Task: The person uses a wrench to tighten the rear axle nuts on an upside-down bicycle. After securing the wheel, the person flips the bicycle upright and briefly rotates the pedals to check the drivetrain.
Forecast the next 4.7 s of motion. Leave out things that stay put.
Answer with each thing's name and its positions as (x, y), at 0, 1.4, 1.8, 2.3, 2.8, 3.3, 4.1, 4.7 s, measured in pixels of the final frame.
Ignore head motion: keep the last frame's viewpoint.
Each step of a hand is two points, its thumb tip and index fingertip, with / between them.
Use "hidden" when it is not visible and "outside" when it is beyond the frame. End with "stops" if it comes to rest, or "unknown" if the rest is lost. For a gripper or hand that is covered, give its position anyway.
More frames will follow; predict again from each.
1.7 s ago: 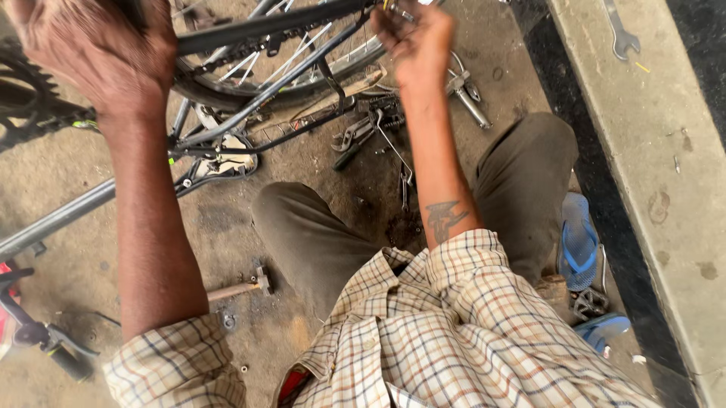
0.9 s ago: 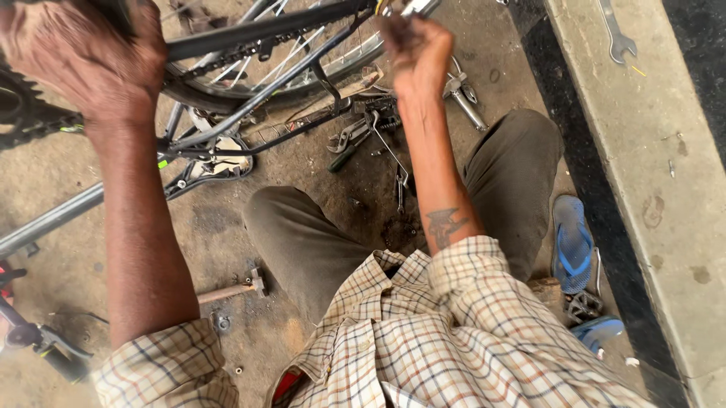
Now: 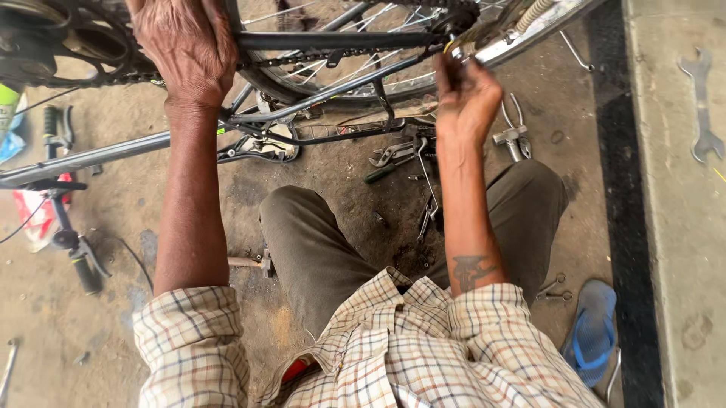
dark grey bicycle: hidden (269, 40) (269, 40) (252, 38) (253, 37) (252, 39) (266, 30) (260, 42)
metal kickstand with coil spring: (528, 16) (528, 16) (528, 16) (512, 3) (503, 2) outside outside outside
right hand: (463, 60)/(454, 54) (458, 49)/(453, 41) (527, 49)/(524, 45) (510, 20)/(503, 9) (484, 23)/(489, 14) (488, 21)/(491, 20) outside outside

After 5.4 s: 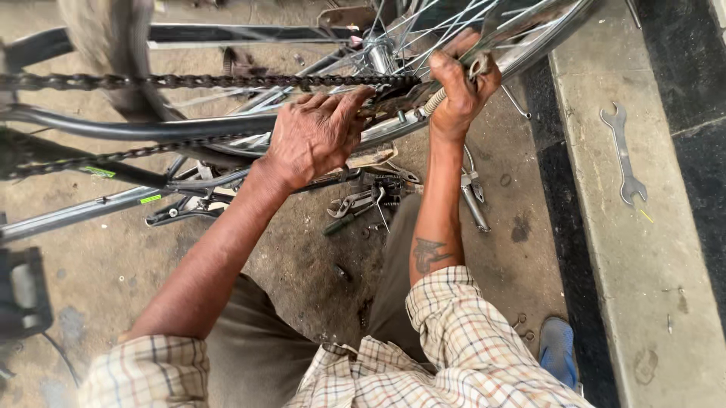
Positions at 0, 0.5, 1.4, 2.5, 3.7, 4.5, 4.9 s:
dark grey bicycle: (204, 129) (204, 130) (204, 125) (181, 119) (178, 122) (185, 119) (185, 121)
small silver axle nut: hidden hidden (417, 185) (411, 141) (393, 127) (401, 123) (399, 124)
metal kickstand with coil spring: (450, 77) (453, 88) (439, 104) stops
left hand: (358, 129)/(362, 85) (352, 123)/(349, 109) (355, 118)/(344, 115) (344, 117)/(341, 113) (346, 120)/(336, 118) (346, 120)/(339, 111) (351, 117)/(343, 114)
right hand: (443, 60)/(439, 65) (442, 63)/(440, 65) (417, 197)/(420, 182) (408, 151)/(418, 145) (389, 131)/(396, 128) (397, 132)/(405, 129) (391, 130)/(402, 126)

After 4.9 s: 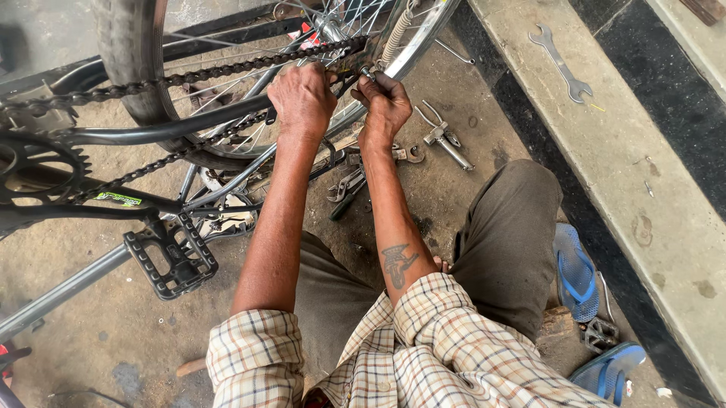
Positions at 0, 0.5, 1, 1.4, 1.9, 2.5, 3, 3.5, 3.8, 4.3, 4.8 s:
dark grey bicycle: (195, 127) (199, 128) (196, 130) (199, 130) (198, 130) (195, 133) (209, 128) (213, 128) (215, 126) (211, 122) (200, 126)
silver offset ring wrench: (382, 192) (382, 192) (382, 192) (382, 192) (382, 192) (382, 192) (382, 192) (383, 176) (413, 114) (433, 69) (404, 105)
left hand: (329, 77)/(322, 78) (333, 80)/(329, 73) (327, 83)/(326, 76) (327, 87)/(326, 81) (325, 90)/(323, 86) (328, 90)/(325, 83) (325, 82)/(323, 74) (329, 76)/(328, 83) (335, 74)/(330, 78) (340, 74)/(335, 70) (324, 83)/(311, 84)
right hand: (365, 76)/(372, 70) (373, 63)/(370, 81) (401, 90)/(401, 72) (368, 96)/(380, 68) (372, 90)/(368, 82) (370, 59)/(372, 76) (363, 95)/(367, 108) (380, 185)/(382, 179) (410, 116)/(402, 116) (426, 72)/(422, 70) (401, 108)/(393, 117)

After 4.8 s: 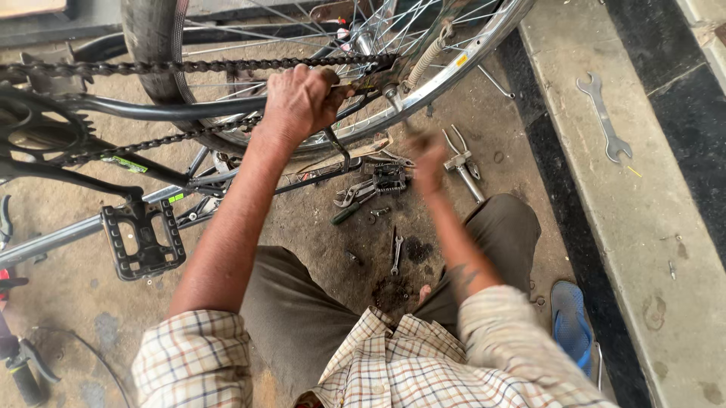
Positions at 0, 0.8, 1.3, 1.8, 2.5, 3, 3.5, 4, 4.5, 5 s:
dark grey bicycle: (204, 111) (203, 112) (206, 112) (209, 115) (207, 115) (209, 113) (219, 113) (235, 112) stops
silver offset ring wrench: (412, 131) (444, 66) (384, 140) (327, 61) (365, 136) (348, 149) (423, 113) (432, 90) (427, 72) (409, 117)
left hand: (337, 92)/(325, 91) (345, 91)/(328, 91) (352, 94)/(324, 93) (335, 90)/(329, 85) (337, 96)/(330, 87) (339, 100)/(335, 99) (172, 110)/(134, 79) (168, 88)/(106, 41) (172, 99)/(117, 61) (168, 93)/(114, 51)
right hand: (413, 132)/(403, 139) (535, 28)/(535, 33) (409, 146)/(387, 153) (396, 79)/(384, 72) (345, 179)/(347, 175) (377, 125)/(372, 130) (420, 115)/(424, 114) (413, 114)/(422, 110) (408, 99)/(410, 116) (406, 130)/(406, 144)

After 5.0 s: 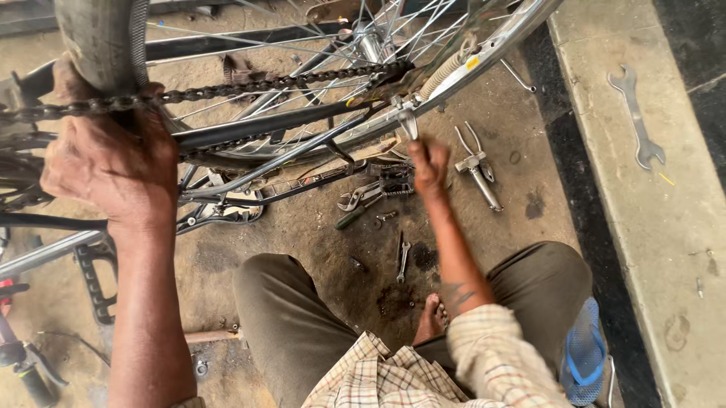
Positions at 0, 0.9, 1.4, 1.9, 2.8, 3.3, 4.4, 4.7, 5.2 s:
dark grey bicycle: (221, 134) (227, 129) (200, 141) (198, 179) (196, 137) (172, 150) (182, 168) (209, 126) (227, 119)
silver offset ring wrench: (417, 147) (388, 145) (391, 145) (389, 146) (384, 142) (382, 145) (379, 139) (378, 134) (387, 142)
left hand: (136, 118)/(64, 75) (160, 97)/(97, 77) (116, 234)/(93, 231) outside (64, 300)/(8, 290) (148, 278)/(98, 263) (50, 168)/outside outside (185, 183)/(171, 174)
right hand: (414, 143)/(414, 155) (408, 123)/(391, 144) (410, 117)/(392, 144) (408, 114)/(391, 142) (408, 106)/(386, 132) (409, 105)/(383, 137) (404, 95)/(380, 123) (399, 97)/(376, 121) (402, 119)/(392, 133)

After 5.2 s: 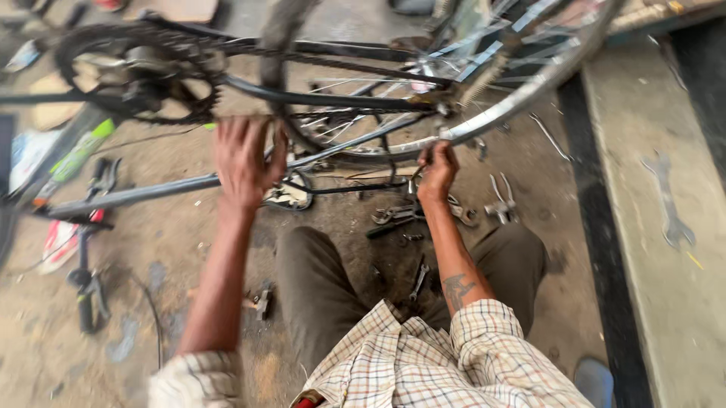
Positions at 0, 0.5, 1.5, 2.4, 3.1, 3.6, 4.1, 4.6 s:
dark grey bicycle: (318, 100) (303, 101) (292, 117) (296, 103) (297, 112) (295, 115) (300, 114) (288, 120)
silver offset ring wrench: (430, 154) (472, 138) (462, 141) (491, 140) (419, 166) (409, 173) (475, 162) (490, 144)
left hand: (274, 138)/(268, 128) (282, 70)/(233, 13) (261, 80)/(236, 59) (291, 50)/(262, 31) (268, 82)/(238, 52) (277, 66)/(246, 39) (279, 68)/(248, 45) (270, 79)/(255, 59)
right hand: (446, 137)/(435, 147) (447, 132)/(451, 135) (446, 136)/(450, 142) (468, 140)/(487, 144) (437, 161)/(420, 175) (427, 159)/(413, 163) (454, 160)/(472, 165) (464, 143)/(490, 148)

